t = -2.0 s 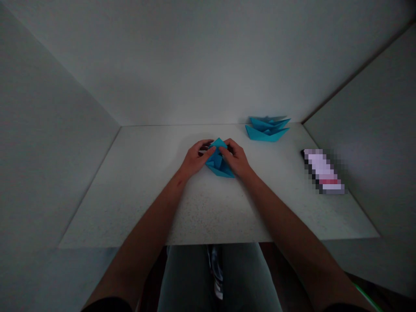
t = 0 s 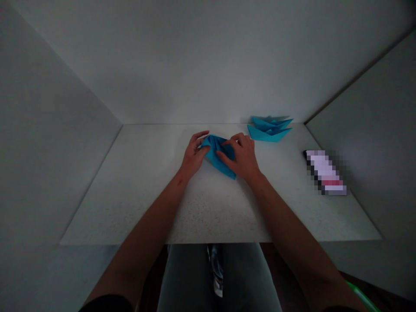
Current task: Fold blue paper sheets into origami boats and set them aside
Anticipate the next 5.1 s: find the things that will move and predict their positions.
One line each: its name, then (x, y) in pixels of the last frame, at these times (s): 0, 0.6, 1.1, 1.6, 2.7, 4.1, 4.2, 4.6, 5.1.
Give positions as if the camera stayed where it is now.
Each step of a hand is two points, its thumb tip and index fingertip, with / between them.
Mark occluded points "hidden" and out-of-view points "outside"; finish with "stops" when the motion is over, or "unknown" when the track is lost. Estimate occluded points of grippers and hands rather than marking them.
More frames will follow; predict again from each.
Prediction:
blue origami paper sheet: (218, 155) (222, 158) (221, 153) (222, 152) (157, 167) (132, 173) stops
blue origami paper sheet: (268, 134) (268, 134) (268, 134) (268, 134) (268, 134) (268, 134) (268, 134) (288, 133) (230, 149)
left hand: (211, 144)/(211, 144) (216, 146)/(208, 152) (198, 133)/(196, 139) (190, 132)/(185, 136) (157, 173)/(146, 161) (141, 195)/(133, 183) (143, 195)/(135, 178) (204, 156)/(199, 142) (214, 144)/(212, 137)
right hand: (216, 152)/(222, 145) (232, 140)/(232, 146) (257, 127)/(251, 137) (264, 125)/(262, 130) (233, 140)/(235, 144) (232, 142)/(231, 144) (239, 139)/(238, 137) (258, 138)/(261, 134) (222, 156)/(221, 153)

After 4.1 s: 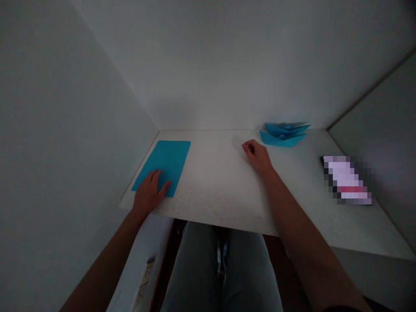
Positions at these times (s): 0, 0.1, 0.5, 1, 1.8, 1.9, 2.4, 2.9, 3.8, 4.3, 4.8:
blue origami paper sheet: (282, 140) (282, 140) (281, 137) (230, 148) (235, 156) (234, 156) (234, 154) (232, 146) (230, 154) (239, 160) (235, 159)
left hand: (169, 182)/(163, 173) (170, 182)/(165, 170) (217, 155)/(215, 144) (227, 146)/(226, 141) (233, 151)/(235, 145) (233, 149)/(234, 145) (232, 148)/(232, 146) (236, 154)/(230, 138) (231, 147)/(231, 142) (234, 152)/(233, 144) (229, 147)/(228, 144)
right hand: (243, 145)/(243, 147) (250, 142)/(250, 141) (270, 143)/(274, 139) (234, 157)/(233, 154) (236, 145)/(238, 150) (238, 144)/(240, 150) (243, 140)/(247, 145) (237, 144)/(243, 150) (238, 150)/(243, 148) (240, 146)/(242, 139) (238, 149)/(241, 140)

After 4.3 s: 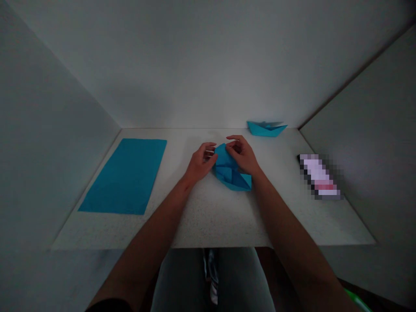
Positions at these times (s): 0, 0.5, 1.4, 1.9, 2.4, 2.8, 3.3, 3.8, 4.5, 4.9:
blue origami paper sheet: (229, 169) (225, 167) (222, 169) (219, 164) (217, 157) (222, 148) (215, 147) (226, 160) (221, 146) (200, 145)
left hand: (218, 155)/(216, 146) (213, 149)/(211, 145) (213, 155)/(209, 149) (210, 147)/(208, 150) (189, 136)/(189, 143) (218, 154)/(202, 139) (199, 139)/(202, 144) (215, 150)/(214, 153) (188, 135)/(187, 140) (159, 137)/(159, 142)
right hand: (224, 147)/(226, 139) (223, 151)/(225, 141) (219, 157)/(221, 144) (221, 164)/(221, 158) (228, 149)/(227, 148) (233, 145)/(233, 145) (233, 141)/(234, 140) (233, 145)/(232, 147) (248, 133)/(246, 135) (231, 152)/(229, 138)

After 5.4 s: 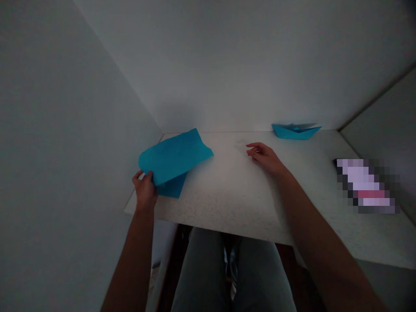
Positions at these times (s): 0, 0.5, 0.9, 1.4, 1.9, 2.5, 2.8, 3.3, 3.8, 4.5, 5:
blue origami paper sheet: (176, 156) (176, 170) (169, 167) stops
blue origami paper sheet: (295, 133) (295, 133) (295, 133) (295, 130) (242, 154) (242, 159) (246, 161) (248, 162) (245, 163) (248, 155) (246, 154)
left hand: (152, 172)/(144, 170) (167, 186)/(157, 175) (171, 185)/(160, 177) (235, 160)/(229, 146) (234, 146)/(231, 140) (240, 154)/(243, 143) (243, 159)/(243, 140) (245, 158)/(245, 140) (241, 154)/(246, 143) (239, 150)/(243, 149) (236, 150)/(239, 144)
right hand: (246, 152)/(247, 148) (246, 154)/(245, 150) (258, 146)/(257, 142) (275, 145)/(291, 128) (249, 156)/(245, 149) (240, 157)/(243, 156) (245, 151)/(247, 153) (243, 151)/(247, 150) (244, 150)/(248, 151) (263, 141)/(267, 149) (257, 141)/(263, 145)

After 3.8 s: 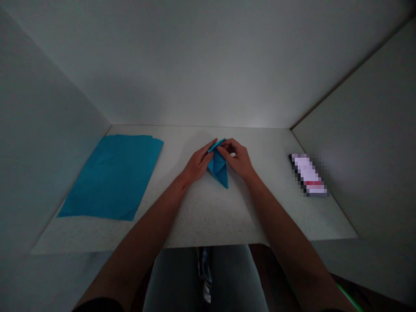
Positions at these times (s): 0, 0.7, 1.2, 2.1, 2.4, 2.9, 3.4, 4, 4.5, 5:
blue origami paper sheet: (218, 163) (221, 154) (219, 153) (214, 162) (217, 156) (211, 157) (213, 161) (216, 158) (207, 161) (218, 159)
left hand: (213, 152)/(218, 139) (211, 147)/(215, 146) (208, 147)/(210, 140) (212, 148)/(210, 145) (204, 141)/(204, 144) (181, 133)/(183, 140) (189, 135)/(189, 138) (172, 132)/(172, 136) (180, 141)/(174, 134) (202, 153)/(194, 142)
right hand: (217, 148)/(220, 148) (236, 138)/(239, 146) (231, 138)/(236, 142) (217, 153)/(216, 150) (222, 148)/(224, 148) (231, 139)/(233, 140) (227, 145)/(226, 140) (244, 135)/(245, 134) (233, 162)/(238, 135) (235, 146)/(237, 136)

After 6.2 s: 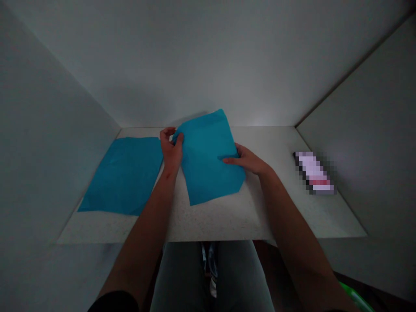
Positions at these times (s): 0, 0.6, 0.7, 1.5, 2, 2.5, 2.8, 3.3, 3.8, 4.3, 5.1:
blue origami paper sheet: (208, 157) (152, 156) (153, 156) (157, 158) (161, 166) (212, 158) (215, 156) (219, 160) (205, 156) (217, 160) (219, 172)
left hand: (180, 135)/(172, 130) (119, 139)/(105, 128) (119, 141)/(103, 129) (138, 160)/(132, 161) (145, 153)/(145, 150) (194, 136)/(194, 135) (195, 143)/(187, 138) (204, 154)/(198, 147) (188, 140)/(186, 142) (199, 156)/(194, 144) (211, 169)/(215, 160)
right hand: (224, 160)/(219, 144) (219, 161)/(217, 156) (219, 161)/(217, 155) (219, 159)/(216, 156) (218, 156)/(216, 154) (228, 146)/(224, 136) (232, 143)/(239, 128) (235, 143)/(236, 142) (228, 152)/(231, 138) (231, 152)/(235, 142) (225, 166)/(221, 161)

